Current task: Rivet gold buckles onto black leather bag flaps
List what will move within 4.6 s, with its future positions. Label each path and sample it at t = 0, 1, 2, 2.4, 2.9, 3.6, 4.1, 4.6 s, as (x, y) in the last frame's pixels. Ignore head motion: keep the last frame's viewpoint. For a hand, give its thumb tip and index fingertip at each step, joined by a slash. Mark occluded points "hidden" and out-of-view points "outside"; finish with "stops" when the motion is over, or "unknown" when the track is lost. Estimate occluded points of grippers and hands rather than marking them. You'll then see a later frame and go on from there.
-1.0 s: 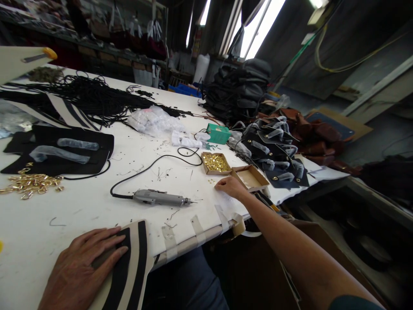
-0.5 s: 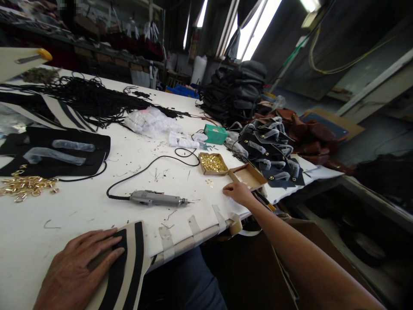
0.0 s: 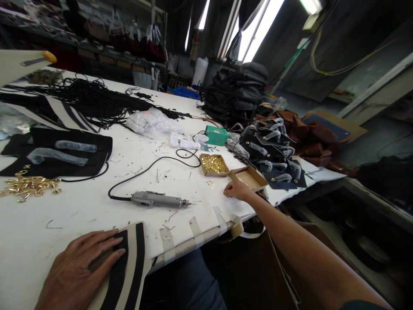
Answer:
right hand: (227, 194)/(227, 194) (226, 190)/(225, 190) (213, 182)/(215, 186) (214, 182)/(215, 184) (222, 185)/(221, 188) (221, 189)/(221, 192) (212, 181)/(213, 184) (216, 177)/(217, 180)

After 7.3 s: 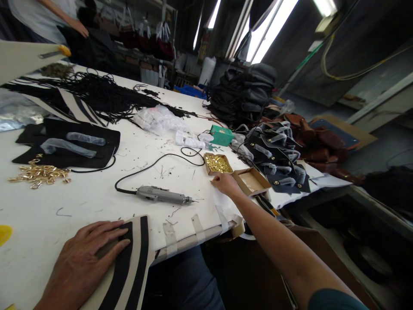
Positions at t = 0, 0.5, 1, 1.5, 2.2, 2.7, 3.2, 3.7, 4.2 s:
right hand: (214, 182)/(215, 184) (224, 180)/(224, 185) (235, 200)/(232, 198) (234, 200)/(234, 200) (220, 181)/(221, 186) (212, 180)/(212, 182) (211, 179)/(211, 182) (205, 188)/(206, 191) (205, 188)/(205, 191)

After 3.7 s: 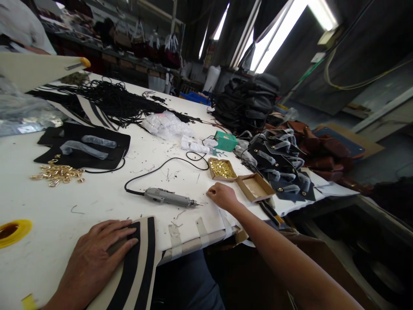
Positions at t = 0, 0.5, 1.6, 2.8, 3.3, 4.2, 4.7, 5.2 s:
black leather bag flap with beige striped underside: (132, 263) (129, 267) (128, 277) (133, 279) (135, 273) (132, 277) (134, 283) (133, 286)
grey corded electric screwdriver: (169, 198) (169, 198) (169, 198) (169, 198) (169, 198) (158, 178) (145, 190) (146, 191)
right hand: (209, 192)/(210, 195) (209, 192)/(209, 195) (145, 223)/(147, 227) (129, 233)/(133, 234) (130, 232)/(133, 235) (154, 186)/(151, 186) (106, 209)/(128, 216) (103, 214)/(123, 221)

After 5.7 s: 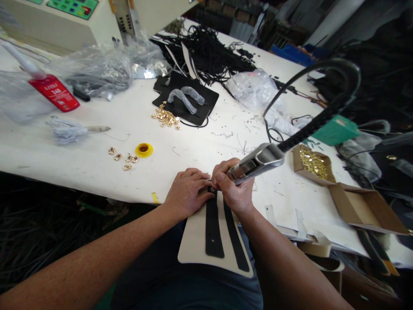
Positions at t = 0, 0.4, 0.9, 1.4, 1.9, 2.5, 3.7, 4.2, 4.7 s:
black leather bag flap with beige striped underside: (214, 231) (213, 230) (213, 230) (212, 231) (213, 230) (215, 227) (228, 268) outside outside
grey corded electric screwdriver: (255, 164) (254, 165) (255, 166) (230, 165) (248, 170) (247, 169) (240, 173) stops
left hand: (213, 192)/(214, 185) (214, 193)/(215, 185) (215, 193)/(214, 186) (213, 192)/(213, 183) (215, 196)/(216, 189) (214, 197)/(215, 188) (219, 211)/(232, 195) outside outside
right hand: (215, 173)/(221, 179) (216, 174)/(221, 179) (218, 175)/(222, 179) (202, 186)/(214, 185) (218, 180)/(223, 183) (220, 186)/(221, 189) (238, 215)/(237, 210) outside outside

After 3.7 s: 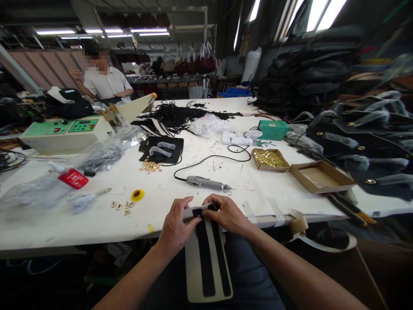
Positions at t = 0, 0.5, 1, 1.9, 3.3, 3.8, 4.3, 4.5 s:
black leather bag flap with beige striped underside: (206, 254) (209, 272) (213, 303) (215, 308) (206, 309) (208, 309) (202, 281) (193, 255)
gold buckle: hidden (200, 261) (205, 286) (205, 287) (200, 291) (202, 293) (187, 264) hidden
left hand: (194, 216)/(192, 199) (190, 268)/(196, 273) (196, 298)/(201, 301) (202, 307)/outside outside (191, 309)/outside (182, 273)/(176, 275) (168, 236)/(157, 228)
right hand: (205, 213)/(203, 209) (220, 300)/(214, 274) (211, 296)/(203, 290) (205, 292)/(199, 278) (207, 299)/(194, 307) (215, 302)/(198, 297) (230, 297)/(216, 255) (222, 285)/(208, 263)

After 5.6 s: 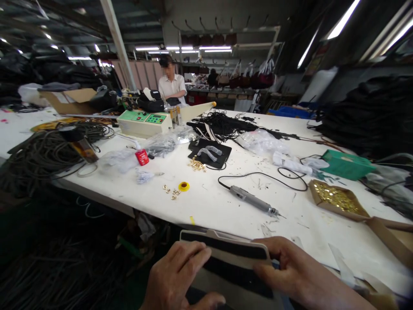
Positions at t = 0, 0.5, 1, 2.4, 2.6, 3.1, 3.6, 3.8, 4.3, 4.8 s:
black leather bag flap with beige striped underside: (226, 269) (185, 246) (173, 242) (230, 289) (233, 287) (239, 283) (232, 255) (232, 258) (231, 261) (224, 258)
small round gold rivet: hidden hidden hidden hidden hidden hidden hidden hidden (234, 284) (223, 277)
gold buckle: hidden (168, 188) (172, 195) (235, 269) (243, 270) (246, 272) hidden hidden hidden hidden
left hand: (221, 294)/(213, 249) (182, 246)/(181, 249) (170, 244)/(174, 240) (219, 281)/(228, 279) (225, 281)/(236, 282) (228, 280)/(240, 274) (231, 253)/(236, 250) (234, 238)/(233, 236) (233, 225)/(232, 222) (228, 223)/(227, 205)
right hand: (253, 271)/(243, 268) (174, 205)/(174, 207) (174, 197)/(175, 198) (232, 271)/(232, 276) (240, 272)/(237, 279) outside/(239, 277) (246, 257)/(241, 260) (245, 237)/(251, 247) (239, 223)/(243, 228) (237, 222)/(240, 227)

